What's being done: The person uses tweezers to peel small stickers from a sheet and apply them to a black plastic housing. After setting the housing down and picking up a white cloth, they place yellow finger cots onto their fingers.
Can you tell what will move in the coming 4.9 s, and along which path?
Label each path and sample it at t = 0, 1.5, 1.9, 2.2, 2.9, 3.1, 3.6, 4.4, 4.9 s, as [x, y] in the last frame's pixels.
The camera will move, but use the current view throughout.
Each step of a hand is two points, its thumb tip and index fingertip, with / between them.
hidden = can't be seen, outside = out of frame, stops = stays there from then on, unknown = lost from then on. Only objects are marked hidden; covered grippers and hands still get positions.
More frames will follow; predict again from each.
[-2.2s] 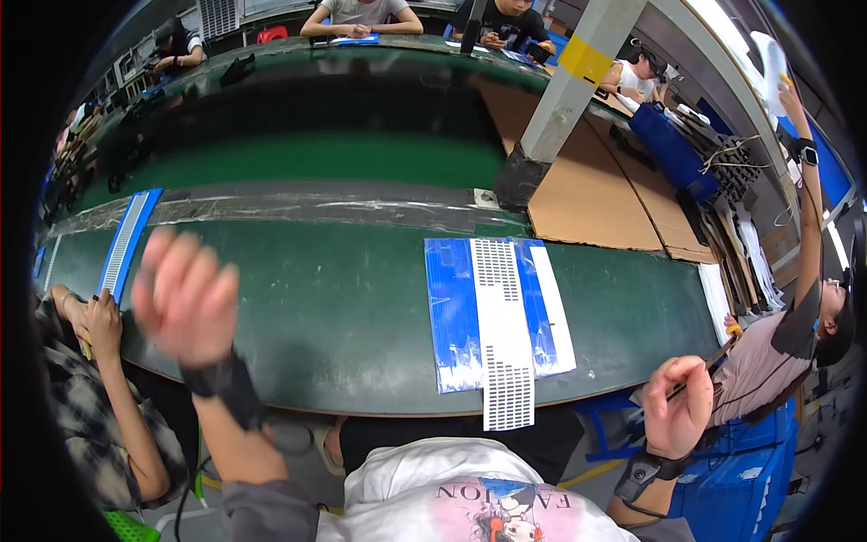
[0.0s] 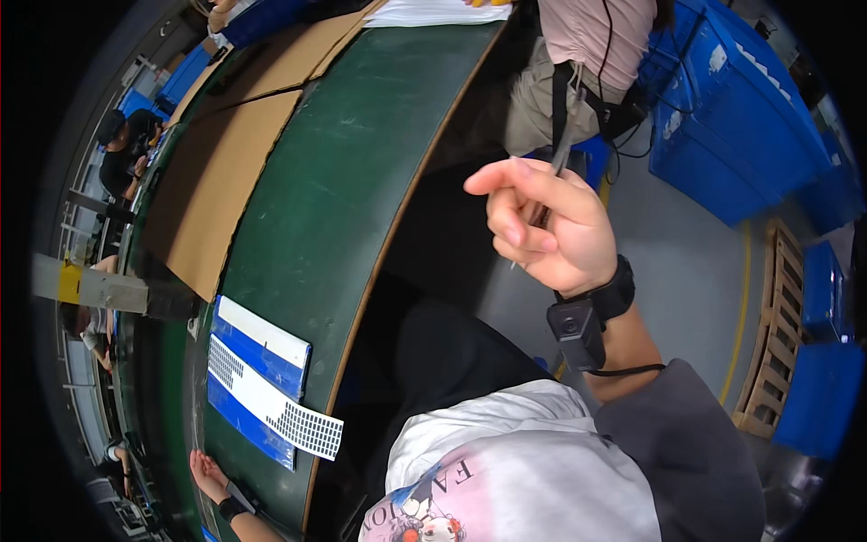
metal tweezers: [549, 190] [302, 44] [317, 37] [329, 32] hidden [96, 337] [178, 355] [227, 321] [229, 323]
black plastic housing: hidden [318, 17] [343, 7] [321, 15] [94, 418] [116, 478] [160, 458] [185, 437] [181, 428]
left hand: [194, 457]/[191, 447] [224, 469]/[222, 465] [219, 465]/[219, 464] [219, 464]/[218, 464] [195, 451]/[197, 448] [186, 507]/[190, 457] [166, 474]/[165, 432] [217, 449]/[203, 418] [200, 438]/[195, 422]
right hand: [518, 168]/[474, 193] [318, 42]/[325, 39] [377, 11]/[378, 2] [346, 29]/[351, 29] [99, 365]/[84, 359] [184, 483]/[172, 480] [168, 369]/[196, 383] [233, 358]/[233, 350] [235, 360]/[232, 351]

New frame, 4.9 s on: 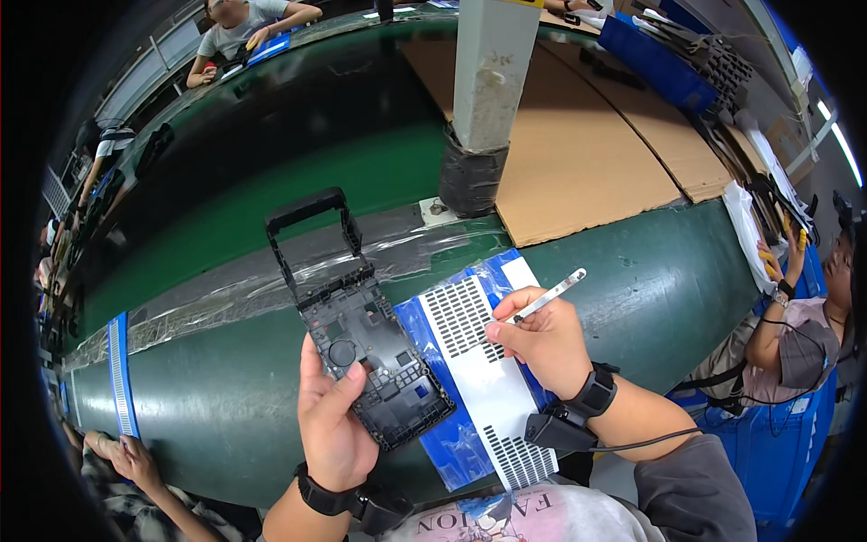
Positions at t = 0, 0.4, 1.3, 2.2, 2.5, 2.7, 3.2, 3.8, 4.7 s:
metal tweezers: [539, 302] [527, 322] [488, 367] [513, 338] [538, 308] [526, 306] [516, 315] [474, 333] [521, 296]
black plastic housing: [363, 341] [372, 347] [372, 353] [373, 341] [343, 323] [343, 329] [351, 330] [385, 345] [396, 341]
left hand: [357, 364]/[342, 317] [357, 361]/[354, 317] [374, 379]/[363, 323] [404, 416]/[336, 322] [369, 390]/[295, 302] [330, 364]/[295, 297] [339, 351]/[303, 302] [376, 370]/[345, 307] [392, 366]/[352, 296]
right hand: [491, 328]/[497, 318] [485, 353]/[488, 324] [454, 392]/[460, 361] [485, 355]/[491, 322] [498, 333]/[500, 316] [485, 330]/[488, 313] [485, 331]/[487, 315] [440, 353]/[437, 325] [493, 305]/[488, 282]

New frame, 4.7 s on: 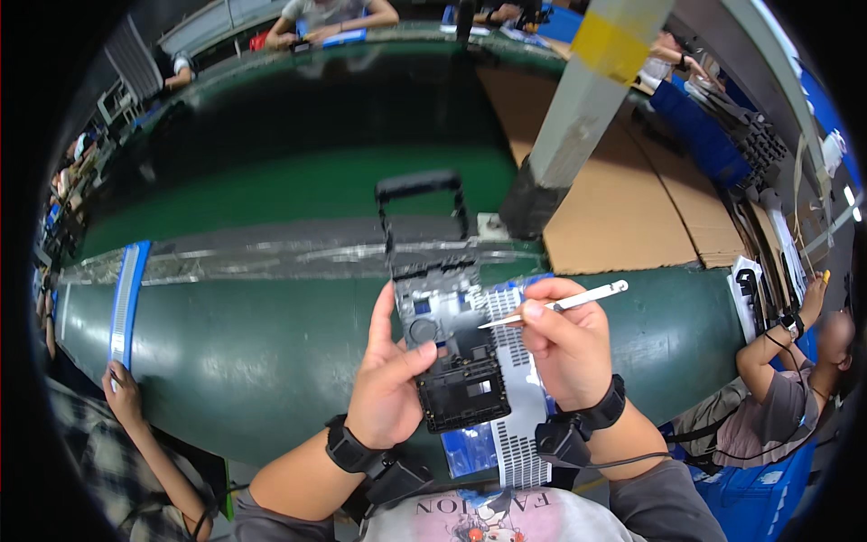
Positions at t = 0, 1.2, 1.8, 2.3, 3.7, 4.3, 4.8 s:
metal tweezers: [555, 306] [581, 326] stops
black plastic housing: [444, 325] [320, 167] [320, 167] [320, 167] hidden hidden hidden
right hand: [531, 310]/[528, 292] [603, 347]/[603, 315] [647, 363]/[642, 330] [634, 373]/[628, 342] [675, 326]/[672, 321] [693, 319]/[686, 306] [498, 335]/[490, 320]

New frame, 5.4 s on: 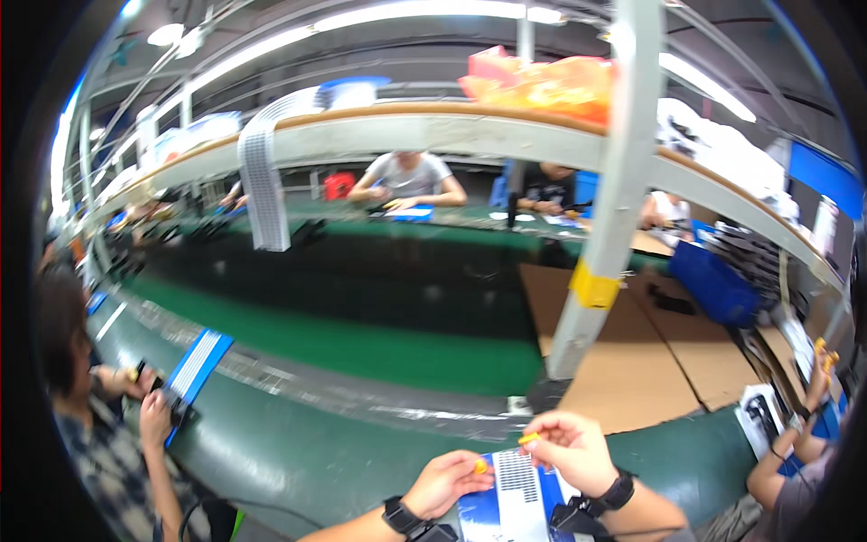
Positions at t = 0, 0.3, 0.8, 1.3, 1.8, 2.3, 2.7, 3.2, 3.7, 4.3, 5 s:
yellow finger cot: [481, 467] [492, 471] [484, 467] [491, 456] [479, 476] [476, 467] [495, 471] [504, 485] [499, 475] [502, 485] hidden
yellow finger cot: [478, 470] [489, 473] [481, 470] [456, 469] [450, 473] [444, 476] hidden hidden hidden [492, 465] [491, 471]
yellow finger cot: [528, 439] [526, 291] [493, 59] hidden hidden hidden hidden hidden hidden hidden hidden
left hand: [473, 461]/[485, 462] [482, 464]/[489, 469] [481, 461]/[491, 463] [487, 469]/[481, 451] [475, 476]/[484, 466] [479, 473]/[481, 462] [490, 472]/[492, 466] [499, 484]/[489, 486] [497, 466]/[484, 475] [494, 463]/[507, 446] [497, 464]/[503, 466]
right hand: [535, 436]/[534, 425] [573, 74]/[573, 70] [500, 60]/[500, 57] [497, 456]/[494, 449] [489, 472]/[482, 472] [488, 470]/[486, 463] [502, 474]/[504, 466] [486, 503]/[488, 500] [491, 499]/[491, 501] [507, 473]/[507, 469] [514, 468]/[509, 464]

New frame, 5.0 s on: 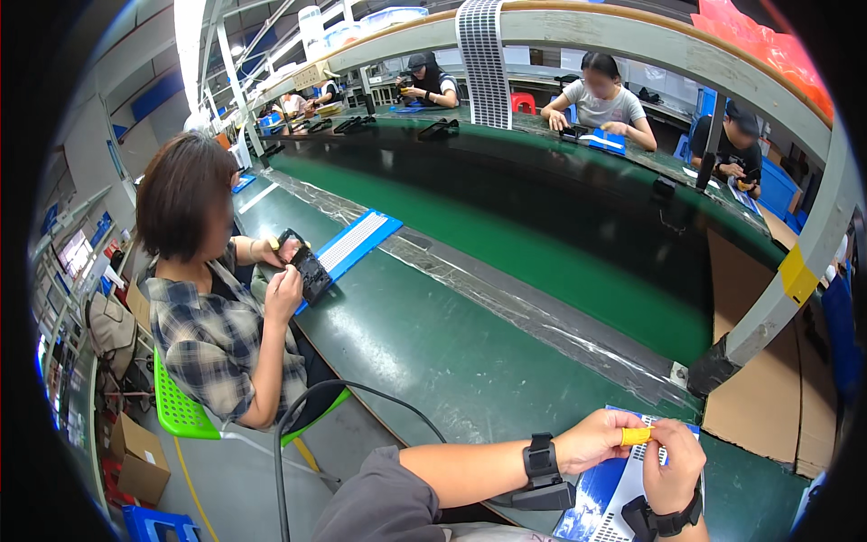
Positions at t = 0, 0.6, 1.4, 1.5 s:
yellow finger cot: [635, 435] [633, 436] [653, 438] [652, 433]
left hand: [642, 429]/[645, 434] [638, 430]/[645, 434] [614, 494]/[659, 448] [613, 494]/[661, 440]
right hand: [658, 440]/[659, 433] [652, 445]/[659, 436] [644, 457]/[638, 432] [650, 455]/[640, 432]

